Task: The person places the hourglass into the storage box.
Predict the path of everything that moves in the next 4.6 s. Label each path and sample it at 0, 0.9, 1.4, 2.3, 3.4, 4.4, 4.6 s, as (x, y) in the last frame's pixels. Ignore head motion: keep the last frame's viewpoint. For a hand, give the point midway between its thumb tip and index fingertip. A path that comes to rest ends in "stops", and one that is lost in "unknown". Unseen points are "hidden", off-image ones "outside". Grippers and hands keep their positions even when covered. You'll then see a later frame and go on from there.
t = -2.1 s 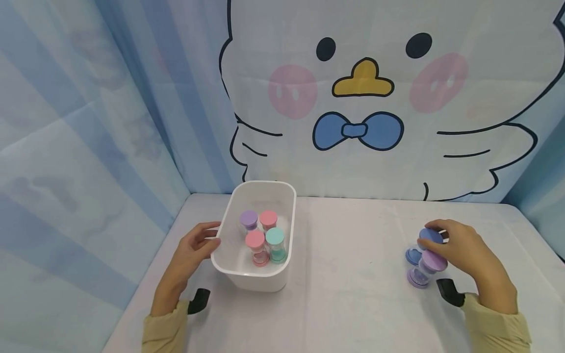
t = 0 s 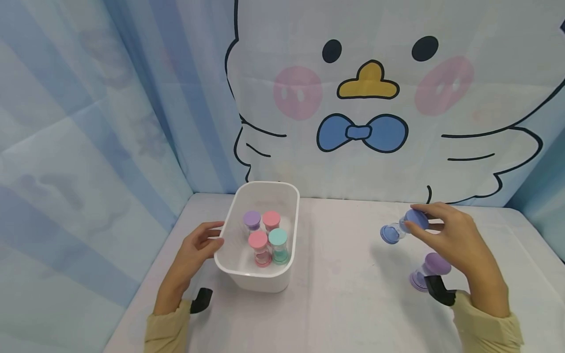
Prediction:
blue hourglass: (403, 227) (379, 224) (366, 226) (337, 228) (313, 220) (290, 228) (288, 232)
right hand: (408, 216) (382, 214) (368, 220) (340, 223) (313, 218) (289, 226) (286, 229)

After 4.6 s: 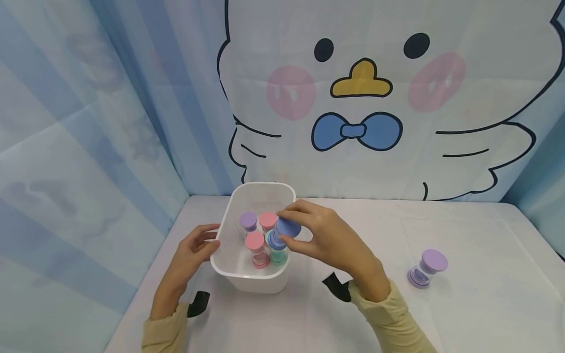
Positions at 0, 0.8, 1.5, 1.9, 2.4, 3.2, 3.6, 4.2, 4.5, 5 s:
blue hourglass: (283, 232) (274, 249) (272, 256) (271, 259) (268, 261) stops
right hand: (281, 230) (270, 243) (267, 250) (266, 254) (262, 260) (262, 263) (263, 263) (264, 264) stops

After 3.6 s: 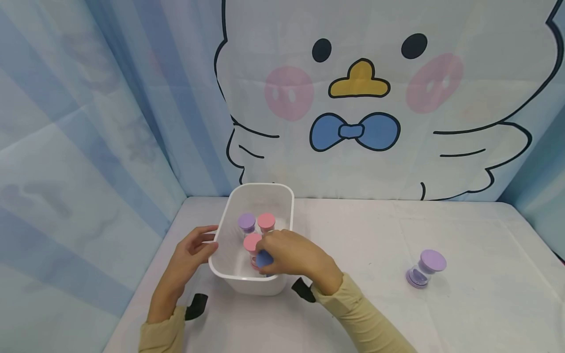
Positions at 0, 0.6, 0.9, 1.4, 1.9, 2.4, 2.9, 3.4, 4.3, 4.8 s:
right hand: (262, 264) (263, 266) (263, 266) (265, 268) (264, 268) (264, 263) (268, 254) (279, 251) (317, 247) (338, 247)

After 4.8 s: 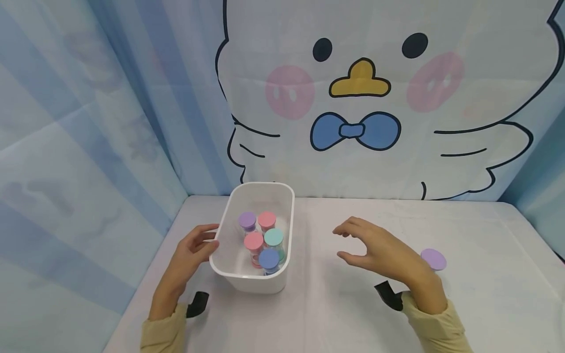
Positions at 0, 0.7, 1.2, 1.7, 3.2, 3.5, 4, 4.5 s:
purple hourglass: (430, 264) (430, 264) (430, 264) (430, 264) (422, 270) (422, 269) (417, 267) (407, 258)
right hand: (338, 246) (372, 246) (389, 248) (397, 252) (418, 259) (418, 259) (415, 256) (407, 249)

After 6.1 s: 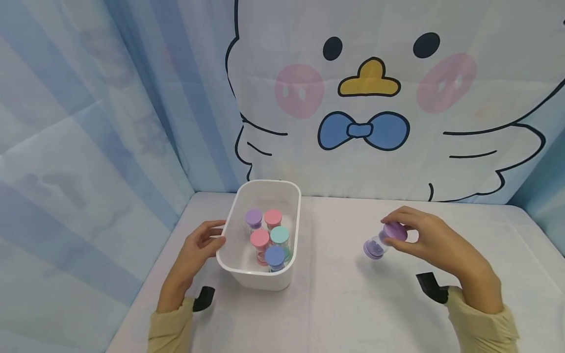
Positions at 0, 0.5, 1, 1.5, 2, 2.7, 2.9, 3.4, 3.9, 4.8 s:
purple hourglass: (384, 240) (371, 233) (359, 230) (346, 225) (334, 220) (316, 217) (312, 216) (294, 220) (282, 225) (260, 246)
right hand: (383, 234) (371, 226) (360, 223) (349, 220) (337, 217) (320, 214) (315, 213) (296, 218) (283, 223) (259, 243)

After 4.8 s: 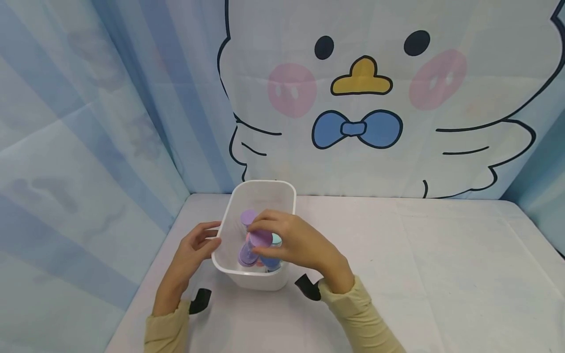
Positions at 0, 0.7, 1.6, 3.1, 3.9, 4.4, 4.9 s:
purple hourglass: (254, 246) (248, 257) (246, 260) stops
right hand: (254, 243) (243, 256) (241, 262) (243, 262) (242, 263) (240, 259) (247, 252)

